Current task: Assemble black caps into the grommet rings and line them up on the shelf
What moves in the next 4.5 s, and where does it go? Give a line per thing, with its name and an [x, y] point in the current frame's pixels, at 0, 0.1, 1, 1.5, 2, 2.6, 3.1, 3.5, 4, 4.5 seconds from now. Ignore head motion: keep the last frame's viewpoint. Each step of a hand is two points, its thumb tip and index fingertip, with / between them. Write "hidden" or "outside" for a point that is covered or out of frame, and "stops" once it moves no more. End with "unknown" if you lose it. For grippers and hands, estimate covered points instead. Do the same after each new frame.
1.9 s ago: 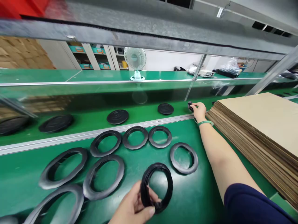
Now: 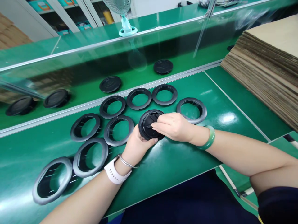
black grommet ring: [152, 125] [152, 125] [153, 126] [154, 126] [153, 124] [155, 129] [155, 131] [163, 113] [184, 102] [185, 95]
black round cap: [152, 124] [152, 125] [153, 126] [153, 125] [152, 124] [155, 129] [155, 131] [163, 112] [184, 102] [185, 95]
black grommet ring: [191, 111] [191, 111] [191, 111] [191, 111] [191, 111] [191, 111] [191, 111] [191, 111] [161, 128] [171, 142]
left hand: [159, 139]/[148, 124] [159, 139]/[148, 124] [159, 139]/[147, 127] [159, 139]/[148, 128] [158, 138]/[146, 125] [154, 132]/[148, 124] [153, 131]/[149, 124] [154, 132]/[148, 123] [165, 154]/[173, 140] [165, 155]/[168, 148]
right hand: [156, 128]/[156, 129] [156, 127]/[155, 129] [156, 127]/[154, 126] [157, 126]/[149, 121] [160, 116]/[154, 108] [156, 120]/[160, 118] [156, 132]/[156, 122] [166, 112]/[169, 101] [185, 101]/[186, 95] [187, 83]/[187, 87]

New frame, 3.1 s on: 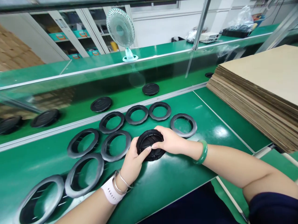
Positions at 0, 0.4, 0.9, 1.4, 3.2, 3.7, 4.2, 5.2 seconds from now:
black grommet ring: [151, 145] [159, 128] [177, 118] [178, 112] [164, 85] stops
black round cap: [151, 145] [159, 128] [177, 118] [178, 112] [164, 84] stops
black grommet ring: [183, 126] [183, 126] [157, 142] [167, 156] hidden hidden hidden [148, 139]
black round cap: [209, 75] [209, 75] [209, 75] [209, 75] hidden [190, 80] [183, 85] [149, 136]
left hand: [150, 145]/[146, 139] [150, 146]/[145, 137] [161, 168]/[168, 154] [160, 169]/[164, 162] unknown
right hand: [152, 147]/[153, 137] [161, 127]/[164, 118] [178, 118]/[178, 112] [179, 102]/[180, 105] [199, 78]/[199, 77] [191, 80]/[191, 79] [185, 84]/[184, 85] [152, 138]/[150, 139]

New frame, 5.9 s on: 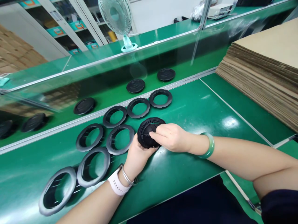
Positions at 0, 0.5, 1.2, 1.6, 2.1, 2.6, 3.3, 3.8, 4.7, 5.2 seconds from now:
black grommet ring: [151, 133] [152, 134] [153, 134] [153, 135] [153, 135] [153, 136] [150, 134] [153, 138] [153, 141] [168, 106]
black round cap: [151, 132] [151, 133] [153, 133] [153, 134] [153, 134] [153, 135] [150, 134] [153, 138] [153, 141] [168, 106]
left hand: [159, 146]/[147, 131] [159, 147]/[148, 134] [159, 148]/[147, 137] [158, 148]/[147, 136] [159, 148]/[148, 136] [160, 148]/[148, 136] [158, 146]/[144, 132] [153, 139]/[148, 132] [152, 139]/[149, 132] [145, 136]/[148, 134]
right hand: [156, 137]/[155, 138] [155, 135]/[153, 136] [156, 136]/[153, 136] [156, 136]/[154, 136] [155, 136]/[153, 136] [154, 137]/[151, 133] [156, 125]/[152, 114] [155, 129]/[157, 126] [156, 140]/[154, 129] [172, 96]/[168, 93]

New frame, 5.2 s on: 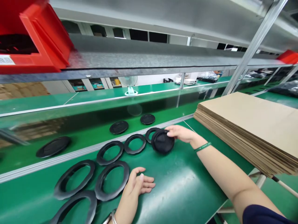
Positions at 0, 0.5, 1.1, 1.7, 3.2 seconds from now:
black grommet ring: [163, 142] [177, 110] stops
black round cap: [163, 142] [177, 109] stops
black grommet ring: [135, 144] [135, 144] [135, 144] [145, 157] [148, 162]
black grommet ring: [153, 134] [153, 134] [154, 135] [160, 136] [158, 134]
left hand: [143, 171]/[143, 170] [146, 174]/[149, 174] [155, 183]/[155, 176] [166, 171]/[159, 153] outside
right hand: [166, 134]/[163, 132] [175, 118]/[174, 114] [153, 140]/[152, 130] [170, 127]/[166, 129] [170, 131]/[168, 132]

